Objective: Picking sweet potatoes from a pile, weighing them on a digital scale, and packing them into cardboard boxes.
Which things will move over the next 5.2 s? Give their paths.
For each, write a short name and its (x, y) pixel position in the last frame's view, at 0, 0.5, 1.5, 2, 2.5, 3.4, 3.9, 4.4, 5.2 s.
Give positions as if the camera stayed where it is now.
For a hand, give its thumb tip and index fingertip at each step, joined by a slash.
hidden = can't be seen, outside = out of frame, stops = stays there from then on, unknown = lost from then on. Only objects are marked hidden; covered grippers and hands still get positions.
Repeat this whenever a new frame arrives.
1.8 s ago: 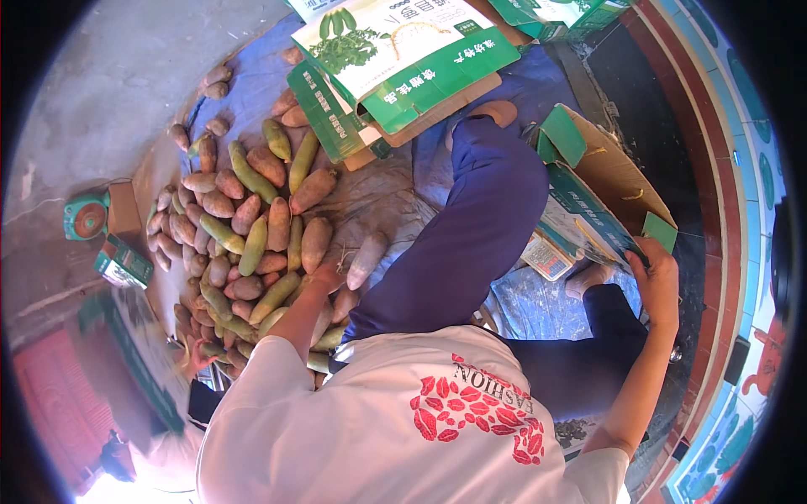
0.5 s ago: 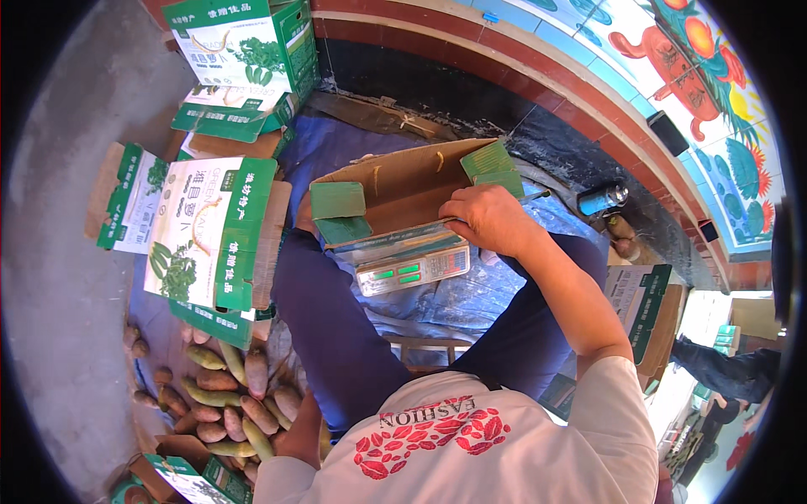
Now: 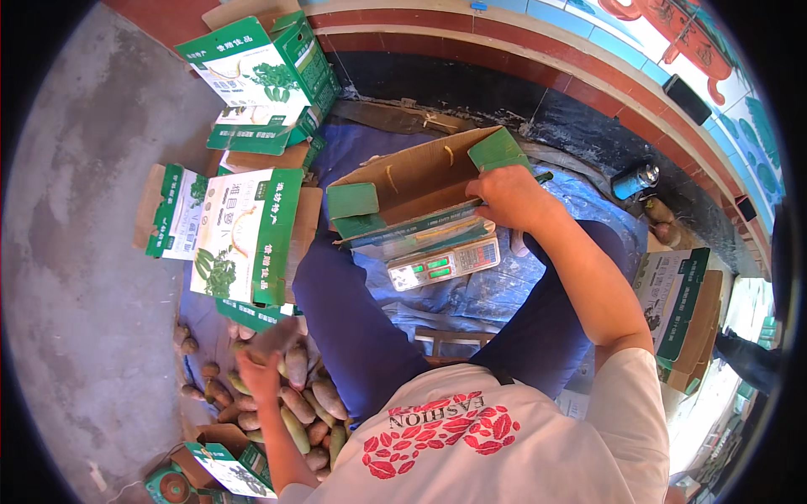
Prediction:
open green and white cardboard box: (422, 192) (430, 193) (421, 192) (421, 196) (421, 196) (407, 199) (408, 198) (403, 200) (421, 190)
long reddish sweet potato: (271, 340) (334, 194) (386, 204) (408, 209) stops
left hand: (277, 354)/(250, 348) (328, 213)/(293, 189) (313, 220)/(308, 208) (361, 241)/(364, 233) (366, 242)/(367, 237) (346, 346)/(340, 337) (388, 390)/(379, 384) (406, 408)/(396, 402) (358, 348)/(349, 338)
right hand: (478, 210)/(475, 198) (477, 204)/(469, 205) (471, 197)/(463, 195) (477, 190)/(471, 190) (479, 203)/(482, 204) (458, 202)/(466, 184) (459, 195)/(467, 180) (454, 195)/(463, 182) (445, 207)/(457, 197)

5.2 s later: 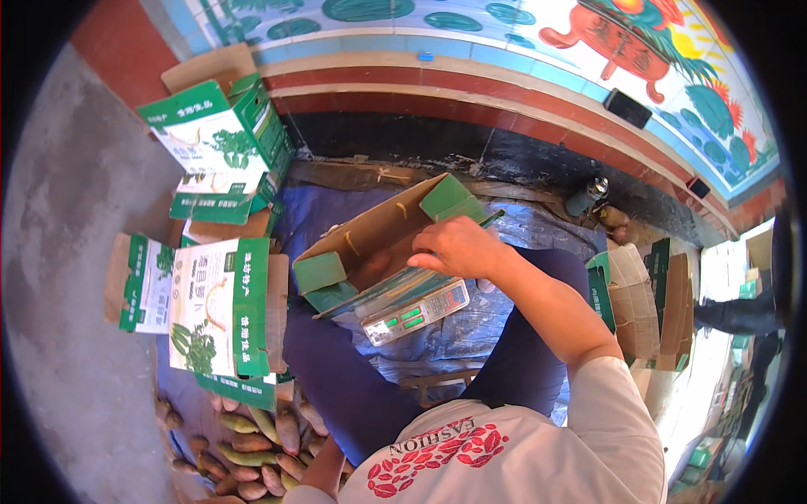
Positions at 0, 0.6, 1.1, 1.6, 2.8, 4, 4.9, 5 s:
long brown sweet potato: hidden (231, 373) (308, 262) (386, 254) hidden hidden hidden hidden
plump brown sweet potato: hidden hidden hidden hidden (317, 337) (292, 391) (381, 261) (383, 267)
left hand: (345, 406)/(334, 397) (226, 396)/(206, 391) (292, 283)/(269, 266) (372, 255)/(365, 236) (332, 353)/(309, 344) (292, 394)/(288, 386) (376, 274)/(358, 235) (366, 274)/(350, 238)
right hand: (414, 263)/(423, 251) (418, 278)/(425, 267) (417, 273)/(414, 267) (421, 268)/(419, 264) (446, 255)/(437, 253) (434, 273)/(434, 272) (421, 270)/(413, 270) (419, 269)/(414, 270)

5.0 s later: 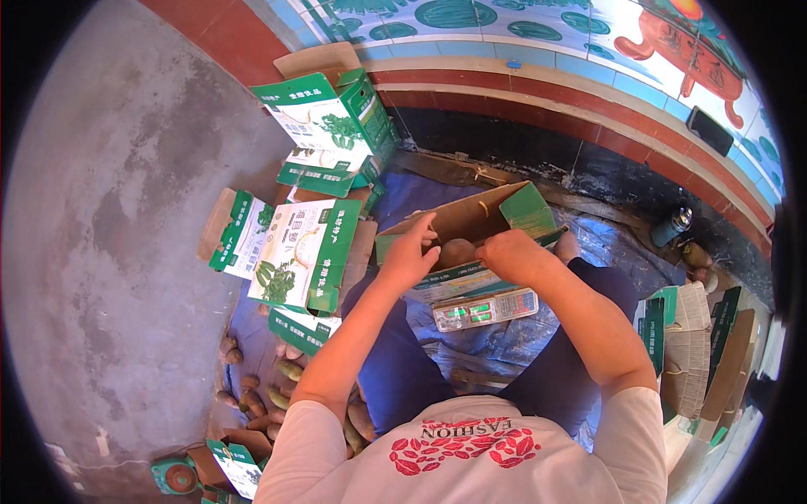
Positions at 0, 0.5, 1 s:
open green and white cardboard box: (467, 239) (464, 245) (443, 250)
left hand: (439, 256)/(432, 222) (330, 338)/(322, 326) (372, 428)/(366, 428)

